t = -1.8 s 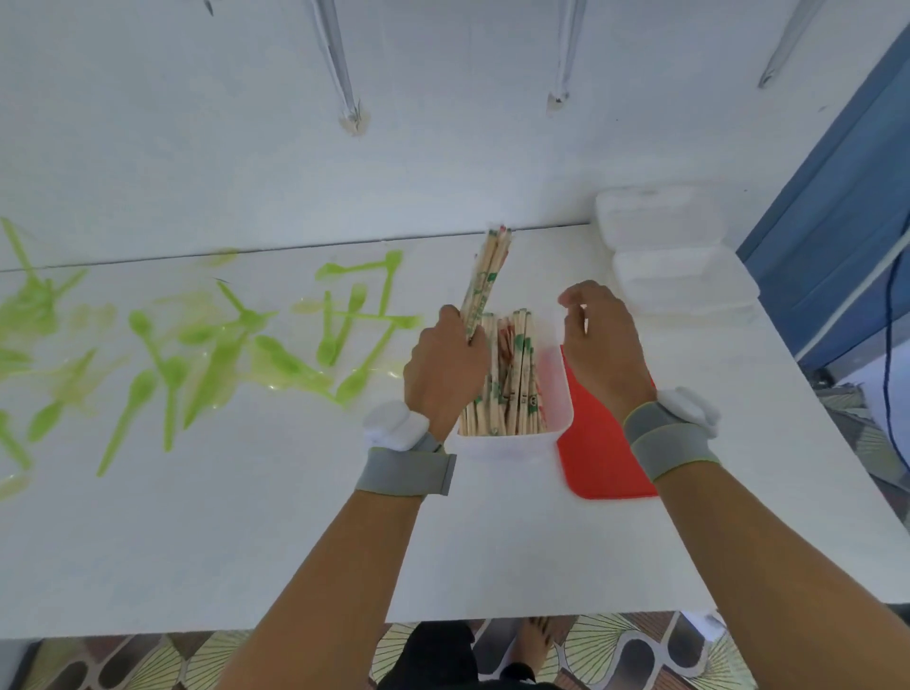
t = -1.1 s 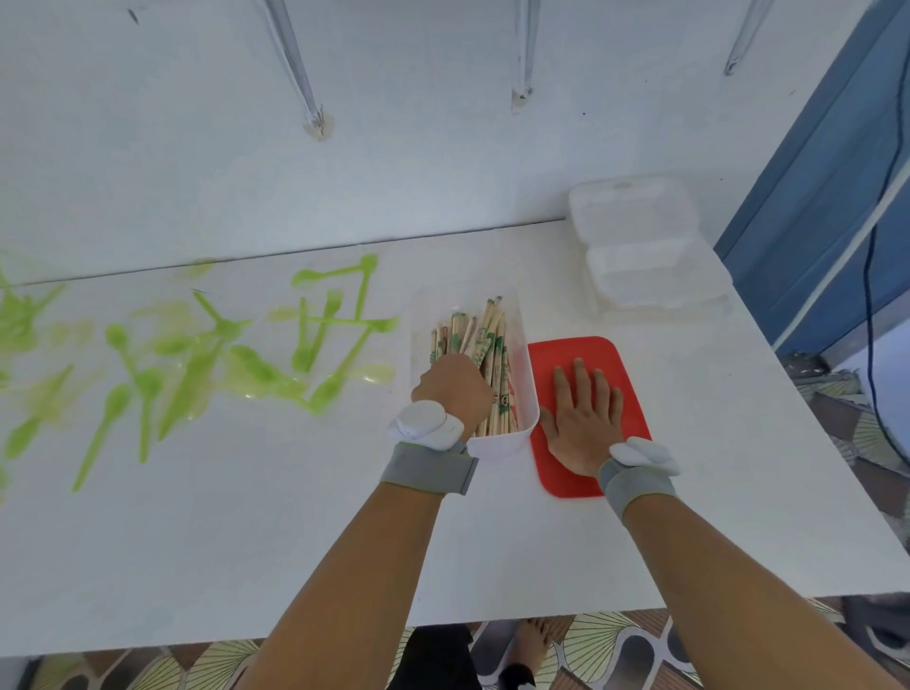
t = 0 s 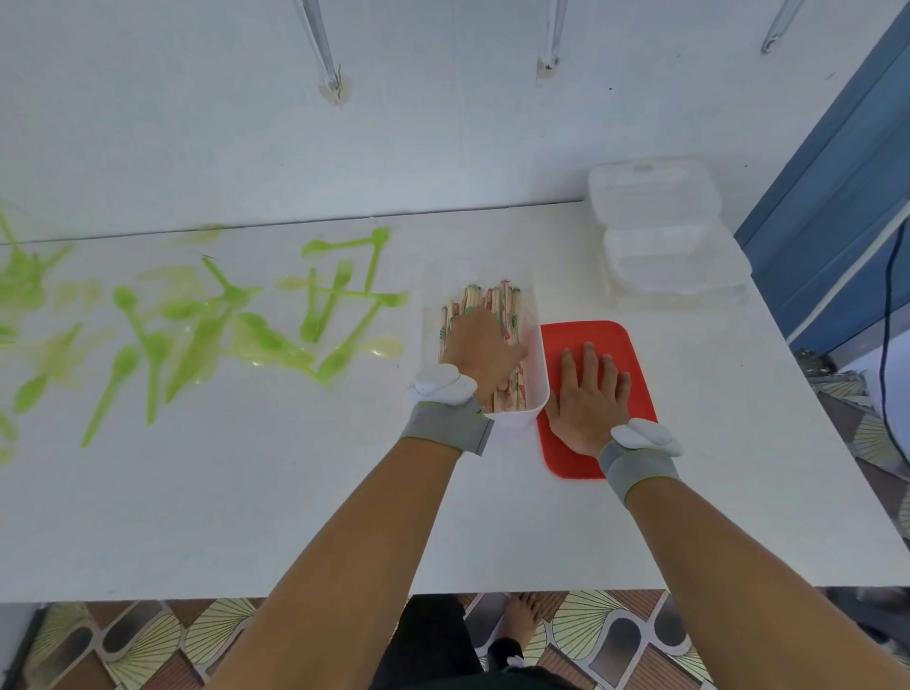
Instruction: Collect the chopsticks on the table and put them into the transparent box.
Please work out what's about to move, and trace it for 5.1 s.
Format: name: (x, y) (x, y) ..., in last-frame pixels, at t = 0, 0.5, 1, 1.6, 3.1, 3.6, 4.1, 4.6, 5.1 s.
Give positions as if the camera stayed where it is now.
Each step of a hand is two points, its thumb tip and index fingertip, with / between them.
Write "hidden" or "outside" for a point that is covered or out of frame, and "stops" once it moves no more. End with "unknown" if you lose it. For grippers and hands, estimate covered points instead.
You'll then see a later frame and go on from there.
left hand: (514, 352)/(499, 359) (518, 341)/(491, 350) (513, 356)/(491, 360) (437, 310)/(434, 323) outside outside outside outside outside
right hand: (547, 385)/(569, 349) (548, 384)/(570, 349) (547, 384)/(568, 348) (540, 258)/(533, 259) outside outside outside stops

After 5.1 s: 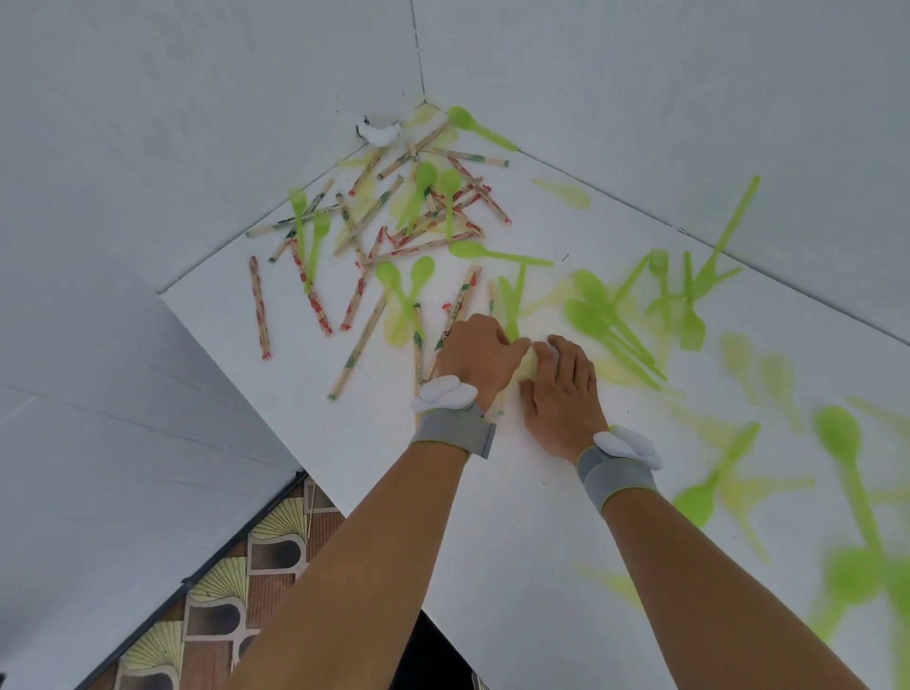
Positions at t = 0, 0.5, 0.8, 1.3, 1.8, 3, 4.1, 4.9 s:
bundle of red and green wrapped chopsticks: (458, 310) (460, 305) (464, 297) (460, 306) (480, 292) (532, 313) (519, 371) (527, 354)
red-print wrapped chopsticks: (474, 409) (464, 399) (456, 391) (456, 391) (456, 391) (456, 391) (366, 339) (429, 364)
green-print wrapped chopsticks: (418, 350) (418, 350) (418, 350) (418, 350) (418, 350) (418, 350) hidden (494, 322)
left hand: (524, 333)/(505, 353) (497, 337)/(483, 350) (468, 309)/(461, 315) (451, 330)/(441, 330) (468, 311)/(456, 315) (508, 374)/(507, 395) (416, 356)/(407, 363) (487, 336)/(485, 346)
right hand: (527, 382)/(540, 358) (529, 383)/(540, 356) (530, 381)/(540, 353) (527, 382)/(540, 358) (530, 381)/(541, 352) (504, 308)/(495, 319) (492, 350)/(478, 353) (507, 335)/(491, 337)

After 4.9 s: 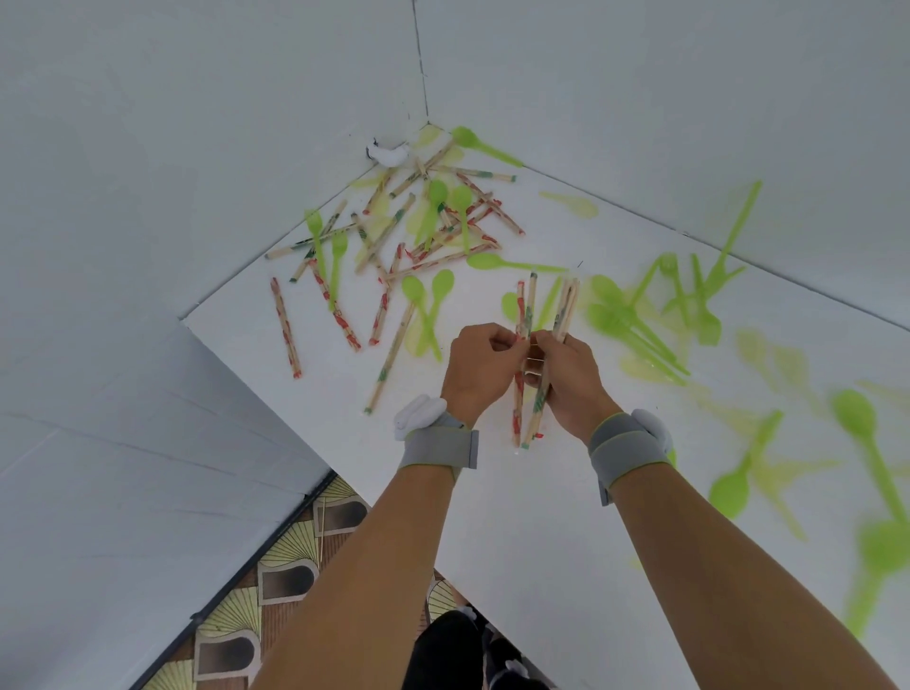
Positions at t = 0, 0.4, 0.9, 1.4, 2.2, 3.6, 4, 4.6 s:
bundle of red and green wrapped chopsticks: (549, 359) (538, 360) (504, 340) (463, 322) (461, 300) (495, 284) (521, 274) (516, 268)
green-print wrapped chopsticks: (390, 359) (390, 359) (390, 334) (391, 310) (430, 283) hidden hidden hidden
red-print wrapped chopsticks: (438, 262) (438, 262) (438, 262) (438, 262) (438, 262) (458, 249) (465, 226) (478, 215)
left hand: (521, 341)/(519, 351) (528, 348)/(534, 348) (403, 328)/(404, 324) (395, 323)/(392, 323) (427, 289)/(433, 285) (434, 255)/(433, 261) (447, 235)/(442, 239) (463, 226)/(459, 236)
right hand: (537, 340)/(522, 342) (532, 332)/(518, 341) (490, 314)/(486, 321) (436, 312)/(444, 313) (448, 274)/(430, 285) (481, 263)/(481, 269) (509, 253)/(509, 259) (504, 247)/(505, 252)

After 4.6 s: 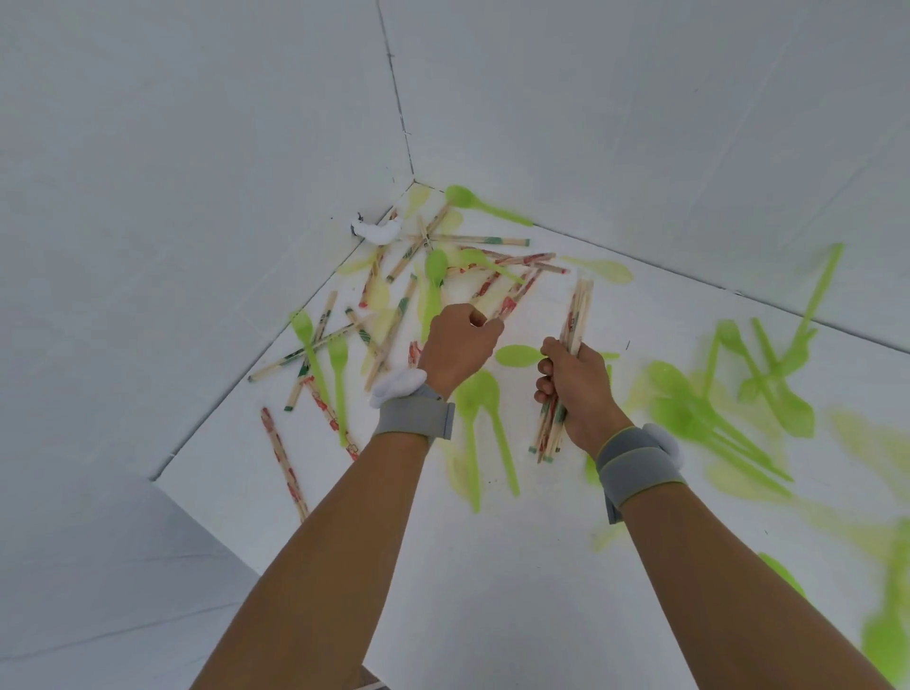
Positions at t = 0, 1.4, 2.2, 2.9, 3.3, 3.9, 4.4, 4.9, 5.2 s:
bundle of red and green wrapped chopsticks: (563, 370) (592, 328) (603, 324) (571, 323) (557, 326) (564, 312) (569, 318) (568, 313) (561, 316)
red-print wrapped chopsticks: (515, 260) (533, 288) (551, 274) (539, 319) hidden hidden hidden hidden hidden
red-print wrapped chopsticks: hidden hidden hidden (467, 303) (467, 303) (486, 277) (508, 258) (511, 157) (440, 215)
left hand: (493, 326)/(488, 337) (513, 265)/(523, 257) (538, 269)/(537, 267) (549, 294)/(560, 296) (539, 307)/(541, 309) (487, 269)/(491, 268) (501, 257)/(500, 263) (505, 159)/(503, 161) (427, 222)/(428, 231)
right hand: (545, 345)/(548, 352) (589, 286)/(586, 300) (590, 287)/(594, 300) (568, 286)/(551, 291) (552, 294)/(536, 298) (559, 277)/(552, 280) (550, 283)/(556, 288) (549, 282)/(556, 287) (542, 284)/(548, 288)

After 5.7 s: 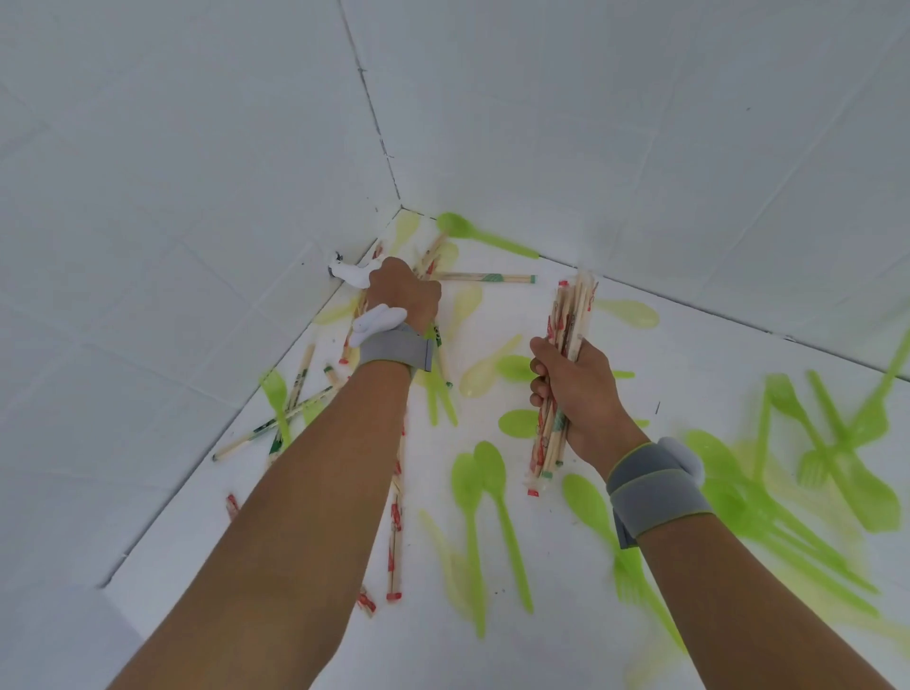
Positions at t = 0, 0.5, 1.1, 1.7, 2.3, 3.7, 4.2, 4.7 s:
bundle of red and green wrapped chopsticks: (562, 380) (545, 393) (527, 405) (524, 408) (544, 342) (531, 360) (534, 364) (507, 424)
red-print wrapped chopsticks: (425, 262) (428, 287) (477, 409) hidden hidden hidden hidden hidden
green-print wrapped chopsticks: (439, 349) (433, 302) (497, 390) hidden hidden hidden hidden hidden
green-print wrapped chopsticks: (476, 277) (476, 277) (476, 277) (476, 277) (471, 282) (418, 275) (501, 283) hidden
green-print wrapped chopsticks: (406, 285) (406, 285) (406, 285) (406, 285) (406, 285) (396, 288) (507, 278) hidden
left hand: (423, 286)/(413, 294) (430, 273)/(451, 283) (491, 346)/(510, 367) (500, 289)/(519, 335) (467, 270)/(472, 274) (400, 288)/(401, 295) (486, 311)/(491, 326) (475, 418)/(479, 461)
right hand: (533, 342)/(543, 349) (520, 354)/(522, 359) (503, 373)/(493, 360) (498, 375)/(490, 373) (512, 302)/(524, 309) (498, 320)/(508, 326) (508, 318)/(503, 317) (479, 388)/(473, 391)

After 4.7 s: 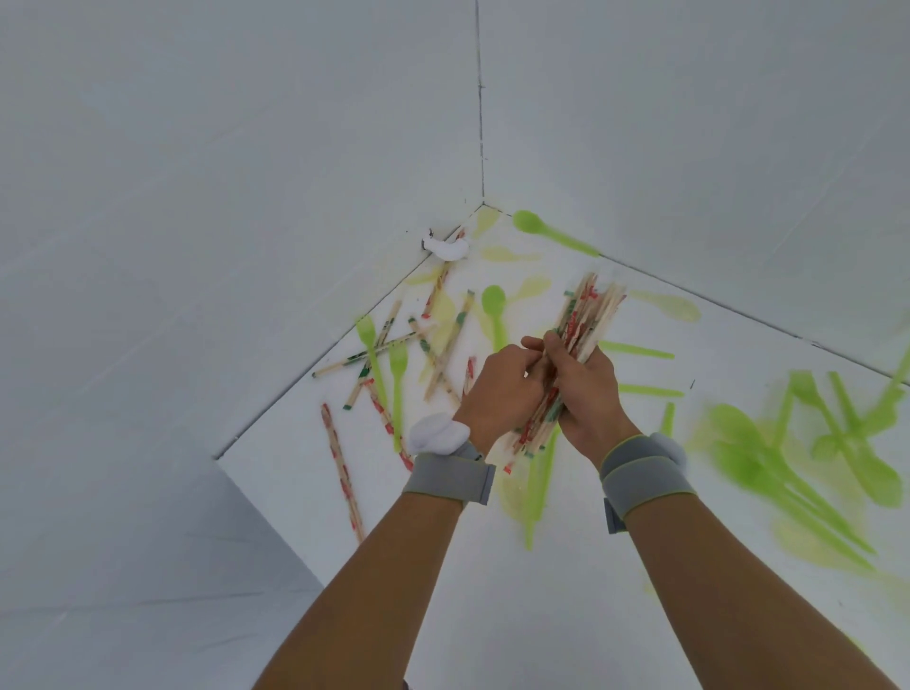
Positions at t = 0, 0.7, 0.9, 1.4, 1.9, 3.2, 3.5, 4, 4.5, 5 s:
bundle of red and green wrapped chopsticks: (567, 367) (552, 409) (554, 412) (565, 404) (565, 389) (560, 381) (551, 384) (547, 380) (541, 386) (528, 403)
red-print wrapped chopsticks: (469, 377) (458, 433) (462, 439) (491, 434) (479, 333) (515, 356) hidden hidden hidden hidden
green-print wrapped chopsticks: (449, 344) (449, 344) (449, 344) (449, 344) (467, 330) (524, 328) hidden hidden hidden hidden
green-print wrapped chopsticks: (435, 361) (435, 361) (435, 361) (435, 361) (435, 361) (435, 361) (435, 361) (457, 371) (452, 380) (452, 421)
left hand: (543, 356)/(542, 391) (469, 424)/(452, 434) (455, 430)/(452, 438) (489, 414)/(491, 421) (457, 347)/(452, 353) (512, 354)/(507, 353) (531, 383)/(527, 379) (467, 365)/(444, 379) (464, 390)/(446, 398) (435, 439)/(428, 458)
right hand: (548, 336)/(539, 342) (525, 365)/(532, 371) (528, 371)/(533, 377) (539, 362)/(543, 370) (542, 351)/(545, 355) (541, 343)/(539, 345) (537, 342)/(528, 349) (515, 346)/(523, 347) (509, 350)/(516, 350) (494, 368)/(501, 367)

